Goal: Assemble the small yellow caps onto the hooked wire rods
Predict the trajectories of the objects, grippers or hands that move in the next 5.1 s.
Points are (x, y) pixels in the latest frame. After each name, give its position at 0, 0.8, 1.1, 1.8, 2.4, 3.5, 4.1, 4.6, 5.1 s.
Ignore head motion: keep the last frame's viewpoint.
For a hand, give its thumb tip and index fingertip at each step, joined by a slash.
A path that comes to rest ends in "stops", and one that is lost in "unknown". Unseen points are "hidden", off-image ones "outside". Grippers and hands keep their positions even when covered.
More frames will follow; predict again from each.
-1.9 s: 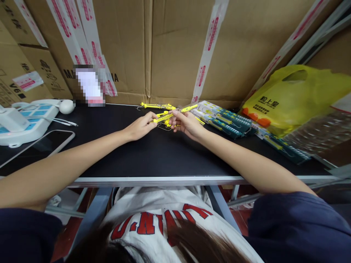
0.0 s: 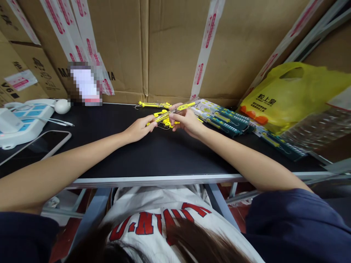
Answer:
yellow plunger rod: (157, 120) (155, 120) (155, 121) (156, 122) (152, 118) (151, 124) stops
clear plastic tube: (179, 110) (204, 90) (191, 93) (190, 110) hidden (192, 114) stops
yellow threaded stem: (186, 106) (184, 110) (181, 118) (182, 122) (178, 115) (168, 123) stops
small metal spring: (171, 113) (171, 115) (172, 114) (173, 118) (168, 112) (162, 121) (162, 122) stops
right hand: (167, 113)/(170, 110) (194, 83)/(188, 91) (189, 96)/(192, 98) (190, 112)/(193, 111) (170, 114)/(175, 120) (165, 122)/(166, 122) (165, 123)/(167, 124) (164, 124)/(167, 125) (164, 127)/(167, 127)

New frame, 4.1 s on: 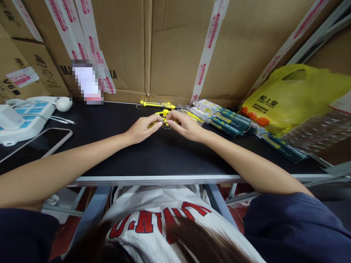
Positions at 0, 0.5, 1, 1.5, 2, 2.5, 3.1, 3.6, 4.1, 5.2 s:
yellow threaded stem: (169, 122) (171, 122) (171, 124) (168, 121) (168, 121) (166, 123) (171, 129) (171, 127) (182, 121) (182, 121)
small metal spring: (163, 121) (162, 123) (161, 123) (162, 121) (162, 122) (162, 122) (161, 122) (163, 122) (178, 111) (179, 112)
left hand: (163, 124)/(162, 127) (163, 127)/(160, 126) (162, 127)/(157, 125) (161, 121)/(160, 127) (162, 124)/(159, 125) (162, 125)/(159, 124) (162, 125)/(161, 124) (161, 125)/(160, 124) (160, 122)/(160, 122) (155, 126)/(162, 120)
right hand: (167, 122)/(168, 124) (166, 124)/(169, 125) (165, 127)/(168, 126) (166, 123)/(170, 126) (166, 124)/(167, 124) (165, 124)/(167, 130) (164, 123)/(167, 132) (164, 122)/(167, 130) (177, 109)/(178, 116) (185, 114)/(178, 111)

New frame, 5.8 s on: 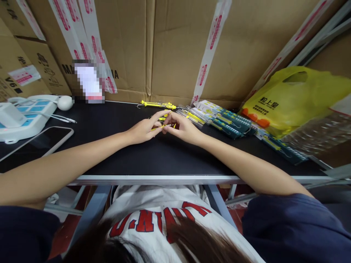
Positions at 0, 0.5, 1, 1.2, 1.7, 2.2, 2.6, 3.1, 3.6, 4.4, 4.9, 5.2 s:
yellow plunger rod: (155, 129) (153, 119) (152, 117) (154, 119) (157, 122) (155, 121) (159, 126) (161, 130) (159, 128) stops
metal wire hook: (166, 127) hidden hidden hidden (172, 115) (170, 117) (170, 126) (167, 133) (168, 129) stops
small yellow cap: hidden (158, 115) (159, 107) (161, 112) (161, 120) hidden hidden hidden hidden hidden hidden hidden
left hand: (163, 130)/(170, 112) (159, 121)/(164, 110) (158, 120)/(160, 121) (156, 122)/(159, 123) (156, 126)/(156, 122) (161, 121)/(161, 119) (162, 129)/(162, 129) (163, 131)/(161, 133) (158, 131)/(162, 117) (157, 127)/(163, 114) (158, 128)/(164, 115) (157, 128)/(164, 117)
right hand: (163, 127)/(166, 126) (169, 114)/(177, 114) (167, 119)/(171, 118) (167, 120)/(169, 115) (164, 125)/(167, 128) (170, 115)/(173, 118) (171, 114)/(174, 120) (166, 120)/(167, 127) (163, 132)/(162, 119) (159, 128)/(163, 135) (161, 128)/(163, 141) (160, 128)/(163, 141)

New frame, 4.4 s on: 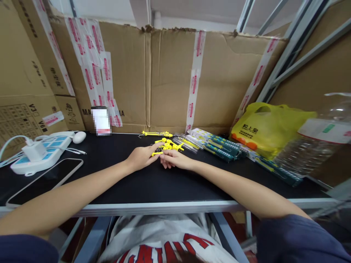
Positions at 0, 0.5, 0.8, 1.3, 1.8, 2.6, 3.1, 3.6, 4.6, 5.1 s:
left hand: (158, 155)/(162, 144) (158, 157)/(162, 145) (157, 156)/(163, 146) (158, 157)/(164, 148) (157, 158)/(163, 146) (157, 158)/(164, 148) (158, 158)/(164, 149) (159, 157)/(157, 158) (159, 156)/(157, 156) (159, 156)/(159, 154)
right hand: (159, 157)/(163, 163) (160, 157)/(163, 168) (159, 157)/(162, 168) (159, 159)/(162, 170) (159, 159)/(162, 170) (160, 158)/(163, 172) (158, 161)/(166, 172) (159, 159)/(167, 171) stops

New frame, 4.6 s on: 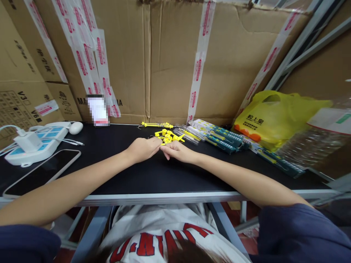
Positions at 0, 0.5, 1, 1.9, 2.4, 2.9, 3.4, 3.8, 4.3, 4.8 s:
yellow plunger rod: hidden hidden hidden (150, 129) (151, 138) (154, 142) (159, 145) (157, 148) (151, 133) (152, 139)
metal wire hook: (162, 146) (162, 146) (163, 146) (158, 157) (166, 143) (164, 144) stops
small yellow cap: hidden hidden hidden hidden hidden hidden (156, 146) (161, 148) (172, 139) (172, 145)
left hand: (159, 147)/(157, 147) (158, 146)/(159, 145) (159, 146)/(157, 147) (150, 133)/(146, 137) (153, 140)/(150, 140) (149, 147)/(154, 141) (155, 150)/(163, 139) (159, 151)/(166, 140) (157, 134)/(154, 140) (153, 129)/(152, 131)
right hand: (160, 148)/(169, 160) (160, 147)/(168, 160) (158, 149)/(170, 159) (155, 166)/(168, 174) (165, 142)/(172, 146) (163, 142)/(169, 144) (160, 152)/(156, 144) (161, 151)/(159, 147) (168, 141)/(170, 137) (172, 149)/(169, 145)

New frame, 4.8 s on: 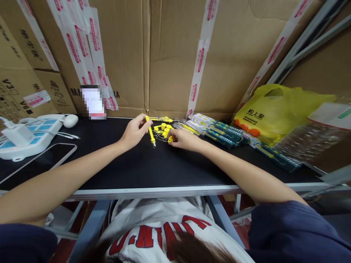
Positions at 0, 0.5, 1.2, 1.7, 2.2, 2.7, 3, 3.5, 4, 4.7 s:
yellow plunger rod: (151, 132) (160, 129) (189, 117) (185, 124) (188, 126) (192, 128) (192, 128) (192, 128) (192, 128) hidden
assembled yellow spring scale with hook: (157, 120) (157, 120) (157, 120) (157, 120) (157, 120) (157, 118) (152, 119) (154, 132) (147, 141) (147, 142)
left hand: (152, 122)/(150, 125) (155, 124)/(150, 125) (161, 135)/(159, 134) (159, 137)/(159, 136) (153, 133)/(155, 131) (160, 121)/(164, 119) (154, 120)/(157, 119) (152, 133)/(158, 128) (156, 142)/(162, 133) (156, 143)/(162, 136)
right hand: (171, 143)/(168, 139) (161, 135)/(167, 131) (184, 118)/(186, 118) (190, 125)/(184, 122) (186, 119)/(182, 118) (165, 134)/(166, 136) (160, 142)/(163, 144) (169, 124)/(172, 131) (165, 131)/(170, 142) (177, 135)/(177, 131)

